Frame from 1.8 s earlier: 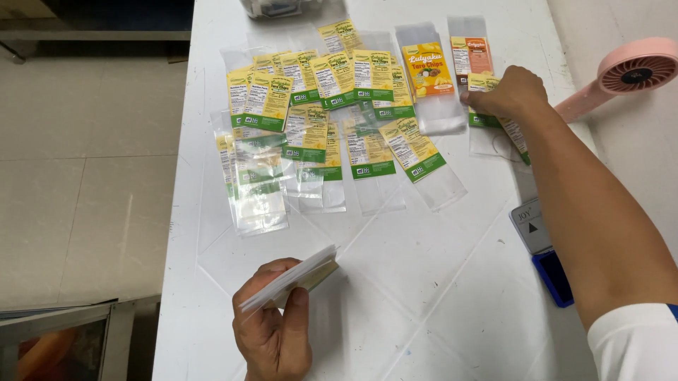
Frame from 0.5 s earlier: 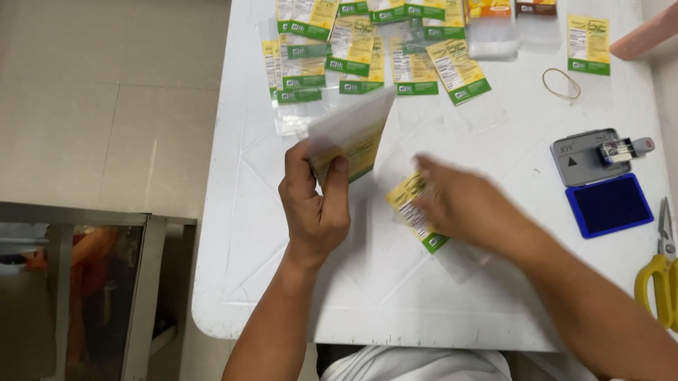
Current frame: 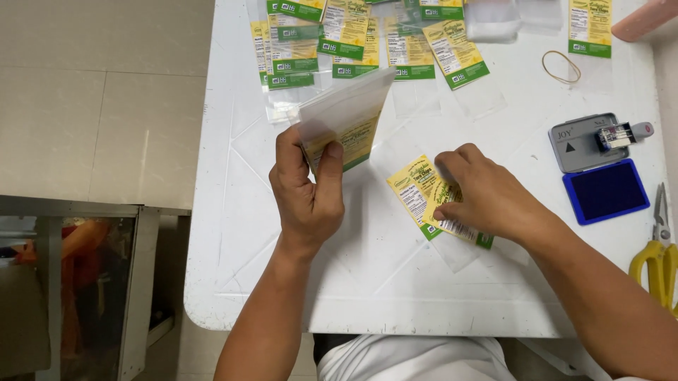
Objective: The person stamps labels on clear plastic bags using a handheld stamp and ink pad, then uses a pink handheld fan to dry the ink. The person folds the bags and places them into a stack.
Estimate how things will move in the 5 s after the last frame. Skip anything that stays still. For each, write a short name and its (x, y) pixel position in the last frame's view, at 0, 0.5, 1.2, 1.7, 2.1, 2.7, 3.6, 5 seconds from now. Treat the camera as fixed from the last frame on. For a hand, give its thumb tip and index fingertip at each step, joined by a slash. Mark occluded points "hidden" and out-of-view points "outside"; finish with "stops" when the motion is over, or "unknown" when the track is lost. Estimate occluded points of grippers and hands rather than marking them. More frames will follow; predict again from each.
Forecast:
stack of clear bags with yellow-green labels: (345, 125) (348, 126) (350, 127) (352, 131) (353, 129) (351, 129) (378, 159) (359, 136)
clear bag with yellow-green label: (456, 210) (457, 165) hidden hidden hidden hidden hidden hidden
clear bag with yellow-green label: (417, 196) (417, 196) (417, 196) (426, 205) (425, 207) (427, 190) hidden hidden
clear bag with yellow-green label: (590, 28) (590, 28) (590, 28) (590, 28) (590, 28) (590, 28) (590, 28) outside
left hand: (328, 150)/(325, 136) (331, 152)/(326, 141) (336, 146)/(329, 135) (340, 153)/(336, 136) (340, 152)/(336, 136) (336, 152)/(333, 126) (360, 167)/(358, 160) (343, 158)/(337, 158)
right hand: (439, 214)/(443, 161) (473, 136)/(471, 134) (400, 146)/(417, 107) (412, 190)/(430, 128) (406, 185)/(401, 128) (441, 147)/(444, 142) (390, 177)/(382, 128) (627, 36)/(638, 17)

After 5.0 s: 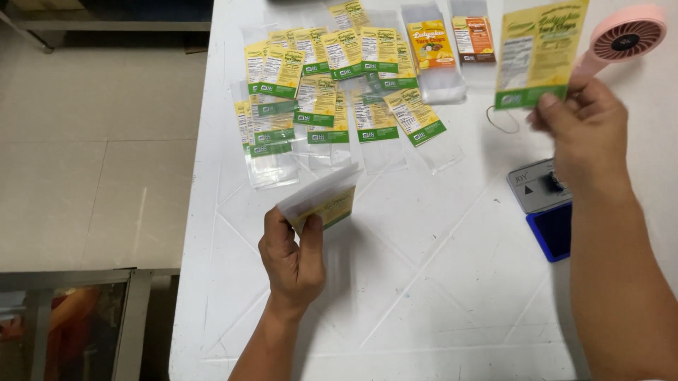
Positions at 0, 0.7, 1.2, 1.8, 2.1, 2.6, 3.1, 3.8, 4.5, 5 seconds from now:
stack of clear bags with yellow-green labels: (321, 201) (327, 192) (324, 195) (318, 196) (311, 194) (331, 195) (332, 199) (322, 197) (312, 187) (302, 187)
clear bag with yellow-green label: (415, 116) (415, 116) (415, 116) (447, 164) (368, 193) (333, 202) hidden hidden hidden hidden
clear bag with yellow-green label: (379, 50) (379, 50) (379, 50) (379, 50) (379, 50) (379, 50) (379, 50) (379, 50) (379, 139) (379, 128)
clear bag with yellow-green label: hidden hidden hidden hidden hidden hidden hidden hidden (407, 141) (384, 161)
left hand: (308, 222)/(303, 222) (307, 218)/(306, 200) (294, 220)/(297, 191) (308, 216)/(298, 191) (304, 222)/(301, 188) (307, 217)/(307, 196) (313, 220)/(311, 203) (313, 218)/(303, 200) (296, 213)/(287, 197) (287, 201)/(283, 186)
right hand: (542, 101)/(546, 86) (347, 215)/(355, 200) (412, 161)/(449, 115) (471, 197)/(469, 184) (389, 223)/(390, 209) (359, 219)/(351, 212) (365, 201)/(361, 181) (379, 118)/(362, 72) (431, 189)/(402, 167) (440, 242)/(429, 199)

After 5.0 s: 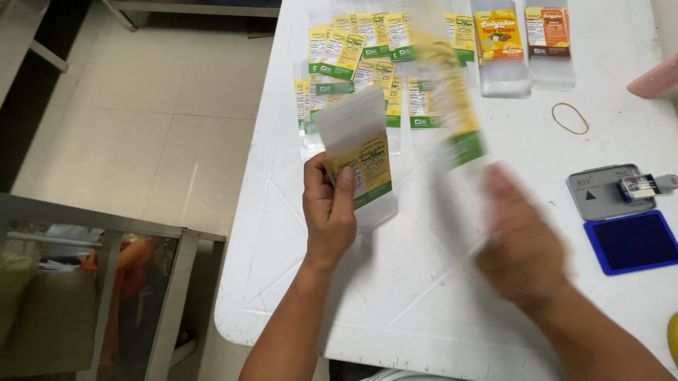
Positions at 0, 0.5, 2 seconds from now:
stack of clear bags with yellow-green labels: (360, 161) (359, 182) (357, 179)
clear bag with yellow-green label: (450, 104) (368, 160) (353, 177)
clear bag with yellow-green label: (441, 147) (411, 166) (384, 213)
right hand: (495, 225)/(489, 182) (394, 231)/(377, 217) (371, 257)/(360, 244)

